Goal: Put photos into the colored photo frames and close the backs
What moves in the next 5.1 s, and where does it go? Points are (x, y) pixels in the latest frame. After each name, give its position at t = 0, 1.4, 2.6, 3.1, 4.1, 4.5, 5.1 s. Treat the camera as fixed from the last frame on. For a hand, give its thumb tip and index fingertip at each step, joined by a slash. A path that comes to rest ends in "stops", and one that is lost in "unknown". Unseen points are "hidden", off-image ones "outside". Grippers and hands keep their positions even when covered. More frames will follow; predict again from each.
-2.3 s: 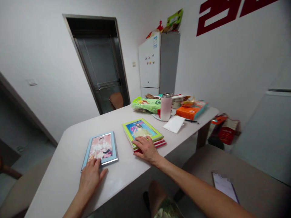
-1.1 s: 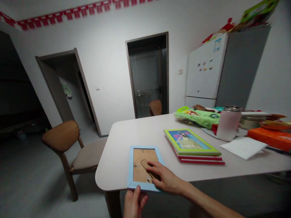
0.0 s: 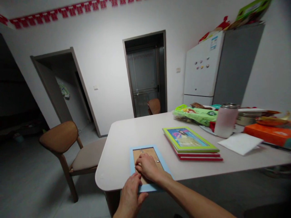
light blue photo frame: (148, 168) (150, 168) (151, 165) (151, 162) (149, 169) (153, 169) (153, 169)
brown backing board with stand: (148, 167) (148, 168) (118, 171) (108, 175) stops
pink portrait photo with cream paper back: hidden hidden (151, 164) (147, 159) (133, 172) (128, 166) (132, 157)
left hand: (143, 195)/(143, 178) (144, 196)/(143, 179) (109, 176)/(107, 167) (157, 179)/(151, 159) (124, 190)/(123, 172) (126, 181)/(131, 167) (127, 171)/(129, 162)
right hand: (138, 166)/(137, 166) (155, 160)/(153, 161) (162, 160)/(161, 151) (156, 153)/(158, 142) (161, 160)/(159, 153) (145, 167)/(141, 163) (138, 168)/(134, 164)

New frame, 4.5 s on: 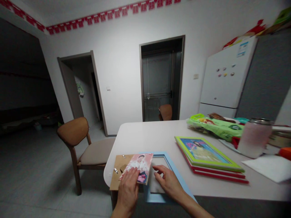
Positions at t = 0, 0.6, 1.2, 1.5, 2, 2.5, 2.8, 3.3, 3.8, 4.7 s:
light blue photo frame: (164, 176) (164, 176) (164, 177) (162, 177) (161, 177) (160, 177) (159, 176) (158, 176) (156, 172) (156, 172)
pink portrait photo with cream paper back: (138, 168) (143, 160) (165, 171) (160, 172) (160, 173) (159, 175) (159, 174) (157, 175) (155, 171) (155, 171)
left hand: (135, 183)/(141, 170) (138, 173)/(140, 164) (149, 181)/(144, 169) (151, 189)/(149, 175) (164, 206)/(155, 183) (168, 213)/(157, 188) (167, 212)/(158, 187) (165, 206)/(155, 188) (129, 197)/(127, 174) (120, 173)/(125, 169)
right hand: (155, 172)/(151, 168) (149, 172)/(144, 168) (170, 164)/(163, 158) (166, 166)/(160, 162) (166, 165)/(166, 165) (167, 169)/(169, 167) (165, 168)/(163, 166) (176, 188)/(167, 176) (159, 173)/(156, 162) (131, 182)/(132, 169)

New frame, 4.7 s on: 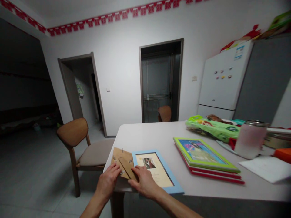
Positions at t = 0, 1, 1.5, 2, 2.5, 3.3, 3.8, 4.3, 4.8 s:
light blue photo frame: (154, 170) (150, 170) (151, 171) (152, 172) (152, 174) (152, 177) (154, 177) (154, 175) (155, 175)
brown backing board with stand: (124, 164) (150, 168) (150, 169) (150, 170) (151, 172) (151, 175) (153, 173) stops
left hand: (118, 174)/(124, 169) (153, 195)/(152, 180) (154, 197)/(150, 180) (153, 197)/(149, 178) (156, 204)/(150, 181) (157, 208)/(150, 182) (157, 208)/(153, 186) (155, 205)/(152, 183) (155, 206)/(153, 185)
right hand: (129, 182)/(130, 170) (163, 180)/(160, 175) (157, 166)/(158, 165) (159, 165)/(159, 170) (151, 160)/(150, 162) (146, 160)/(145, 162) (144, 173)/(142, 176) (150, 174)/(146, 174) (161, 192)/(151, 191)

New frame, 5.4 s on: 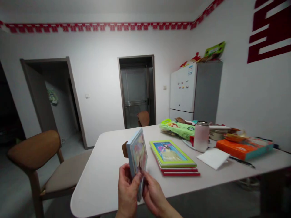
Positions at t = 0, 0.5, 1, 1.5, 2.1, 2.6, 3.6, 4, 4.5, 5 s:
light blue photo frame: (138, 161) (170, 146) (165, 149) (128, 144) (122, 144) (122, 144) (125, 152) (131, 182) (135, 186) (135, 178)
pink portrait photo with cream paper back: (140, 159) (169, 144) (165, 148) (128, 143) (122, 144) (122, 144) (125, 151) hidden hidden hidden
stack of green and red photo frames: (172, 156) (172, 156) (170, 164) (129, 156) (121, 142) stops
left hand: (138, 169)/(132, 163) (163, 155)/(157, 149) (159, 159)/(156, 155) (122, 154)/(122, 150) (120, 133)/(111, 123) (112, 130)/(121, 138) (121, 158)/(120, 156) (141, 201)/(143, 187) (150, 202)/(152, 193) (151, 199)/(152, 182)
right hand: (143, 171)/(138, 170) (180, 144)/(177, 144) (179, 153)/(176, 157) (137, 144)/(137, 143) (126, 135)/(132, 119) (132, 130)/(128, 139) (124, 166)/(123, 159) (144, 164)/(136, 164) (145, 173)/(141, 166) (146, 172)/(143, 164)

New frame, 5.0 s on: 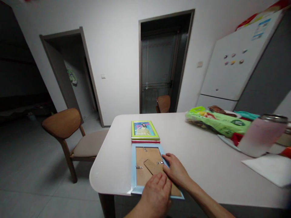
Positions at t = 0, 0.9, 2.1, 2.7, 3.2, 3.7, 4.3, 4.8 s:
light blue photo frame: (152, 169) (150, 169) hidden (151, 169) (152, 170) (154, 172) (158, 171) (160, 169)
brown backing board with stand: (152, 168) (149, 168) (149, 166) (151, 167) (130, 165) (116, 169) (112, 170) (112, 170)
pink portrait photo with cream paper back: hidden hidden hidden hidden (153, 168) (153, 170) (156, 169) (148, 158)
left hand: (172, 199)/(175, 180) (135, 175)/(133, 161) unknown
right hand: (166, 165)/(162, 155) (148, 152)/(146, 153) (153, 185)/(150, 185) (157, 173)/(153, 165) (153, 167)/(151, 158) (168, 166)/(166, 155) (171, 164)/(172, 152) (170, 161)/(171, 150)

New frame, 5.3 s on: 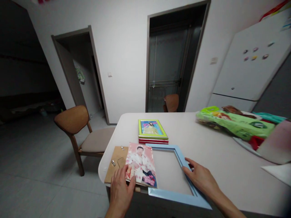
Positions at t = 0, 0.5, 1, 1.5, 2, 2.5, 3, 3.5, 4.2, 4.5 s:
brown backing board with stand: (120, 165) (120, 165) (120, 165) (120, 165) (120, 165) (120, 165) (122, 167) (168, 167) (166, 167) (166, 166)
pink portrait photo with cream paper back: (141, 165) (143, 165) (146, 153) (174, 168) (169, 168) (166, 169) (167, 169) hidden hidden hidden
left hand: (133, 176)/(130, 167) (138, 182)/(137, 169) (142, 171)/(146, 158) (155, 174)/(148, 160) (163, 193)/(159, 173) (161, 201)/(154, 171) (116, 186)/(119, 167) (165, 189)/(162, 170) (173, 201)/(163, 176) (173, 202)/(162, 178)
right hand: (185, 165)/(185, 158) (166, 163)/(163, 156) (155, 153)/(157, 142) (181, 159)/(176, 150) (175, 155)/(171, 151) (169, 155)/(171, 146) (127, 181)/(125, 163) (183, 182)/(174, 171) (180, 180)/(174, 172) (179, 164)/(174, 162)

